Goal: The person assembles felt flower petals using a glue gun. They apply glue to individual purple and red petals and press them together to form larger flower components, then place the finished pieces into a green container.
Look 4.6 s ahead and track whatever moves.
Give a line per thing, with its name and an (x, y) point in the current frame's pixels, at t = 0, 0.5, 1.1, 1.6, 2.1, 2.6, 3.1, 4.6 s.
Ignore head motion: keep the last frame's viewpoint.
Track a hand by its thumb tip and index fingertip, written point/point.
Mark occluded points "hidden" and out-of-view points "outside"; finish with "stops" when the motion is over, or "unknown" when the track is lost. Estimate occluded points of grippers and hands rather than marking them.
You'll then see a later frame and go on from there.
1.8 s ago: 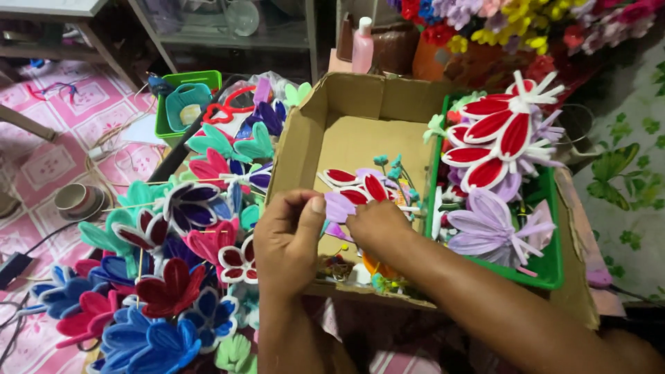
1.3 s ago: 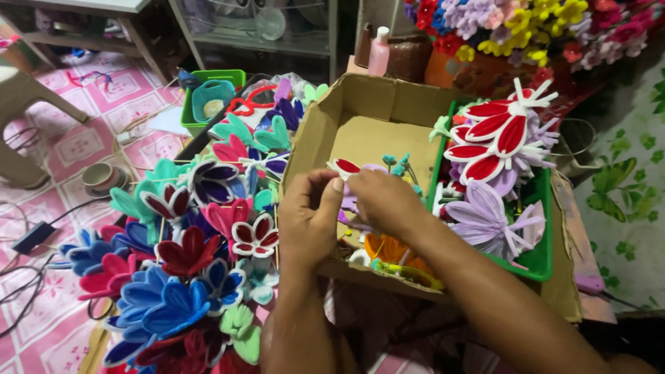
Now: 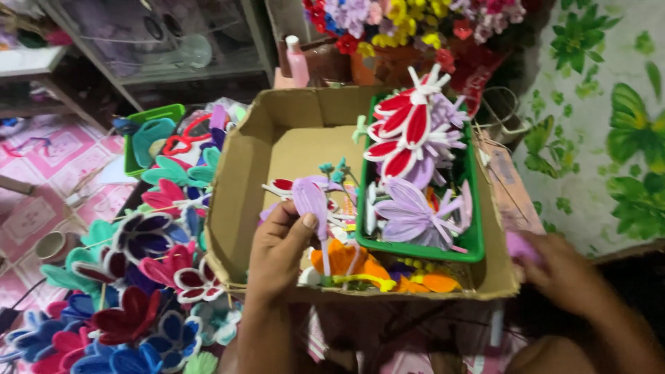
lavender pipe-cleaner petal: (311, 205) (339, 217) (344, 225) (347, 228) stops
pink glue gun: (525, 250) (502, 314) (384, 316) (358, 309) (371, 312) (376, 311) (373, 313) (395, 295)
left hand: (311, 217)/(313, 211) (333, 232)/(338, 209) (337, 239)/(343, 207) (340, 246)/(348, 208) stops
right hand: (523, 262)/(517, 236) (490, 300)/(489, 282) (428, 329)/(432, 285) (408, 323)/(418, 292) (411, 326)/(423, 292) (411, 327)/(426, 297) (415, 330)/(423, 294) (424, 314)/(433, 280)

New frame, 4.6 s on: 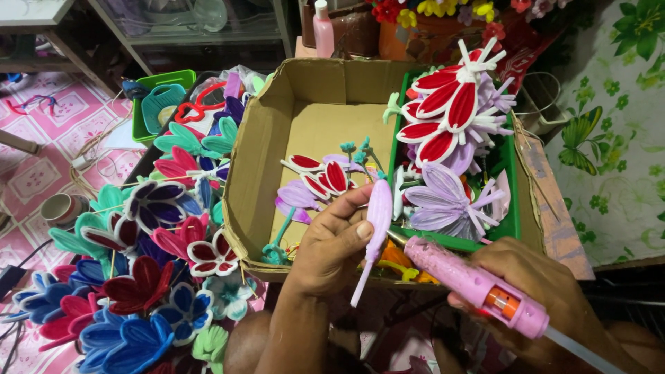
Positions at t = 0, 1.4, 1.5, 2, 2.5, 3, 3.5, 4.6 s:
lavender pipe-cleaner petal: (379, 213) (381, 217) (380, 217) (380, 217) (380, 216) (379, 214) (369, 213) (247, 199)
pink glue gun: (475, 285) (482, 290) (479, 293) (480, 286) (467, 300) (462, 302) outside (555, 261)
left hand: (371, 231)/(380, 191) (371, 234)/(381, 196) (371, 234)/(381, 196) (370, 233)/(381, 196) (371, 233)/(380, 196) (370, 232)/(380, 195) (359, 231)/(364, 192) (242, 219)/(231, 186)
right hand: (455, 303)/(468, 269) (459, 309)/(473, 270) (457, 313)/(472, 275) (459, 308)/(473, 272) (447, 322)/(461, 284) (445, 325)/(457, 288) (614, 267)/(612, 218) (333, 251)/(322, 226)

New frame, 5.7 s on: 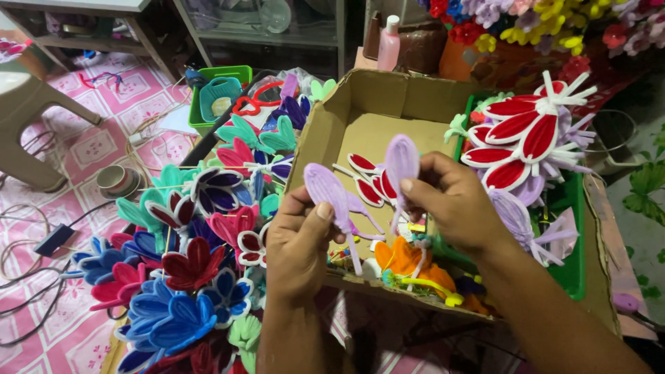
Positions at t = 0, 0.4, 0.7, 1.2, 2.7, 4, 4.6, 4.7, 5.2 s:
lavender pipe-cleaner petal: (327, 193) (351, 197) (357, 198) (359, 199) (360, 194) stops
lavender pipe-cleaner petal: (402, 166) (404, 181) (400, 193) (398, 193) (396, 190) stops
left hand: (325, 208)/(324, 190) (349, 212)/(347, 195) (356, 211)/(354, 196) (359, 209)/(358, 196) (365, 207)/(362, 194) stops
right hand: (403, 184)/(402, 179) (406, 202)/(401, 192) (398, 215)/(395, 209) (395, 213)/(392, 208) (391, 211)/(397, 210) (389, 211)/(391, 210) stops

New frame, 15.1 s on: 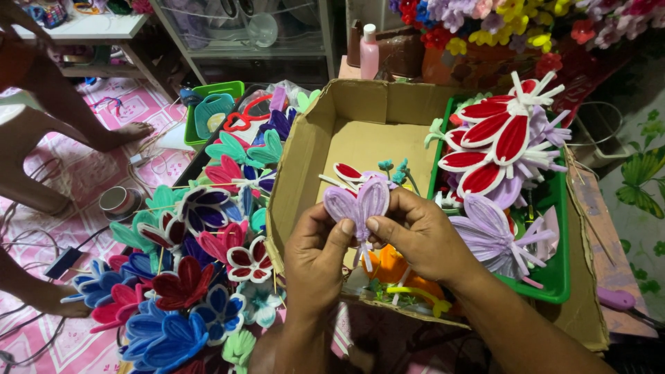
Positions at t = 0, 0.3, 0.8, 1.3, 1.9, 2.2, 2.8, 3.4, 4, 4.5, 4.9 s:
lavender pipe-cleaner petal: (342, 207) (341, 207) (342, 207) (341, 207) (342, 207) (342, 207) (342, 207) (342, 206) (343, 207) (360, 220) (352, 205)
lavender pipe-cleaner petal: (373, 202) (373, 202) (373, 202) (372, 201) (373, 202) (373, 202) (373, 201) (373, 201) (374, 201) (375, 222) (363, 228)
right hand: (370, 223)/(368, 218) (370, 222)/(368, 219) (370, 222)/(369, 219) (370, 223)/(369, 219) (370, 222)/(370, 219) (370, 223)/(369, 219) (369, 222)/(368, 218) (370, 222)/(369, 218) (372, 222)/(372, 219) (378, 242)/(394, 244) (604, 273)/(600, 255)

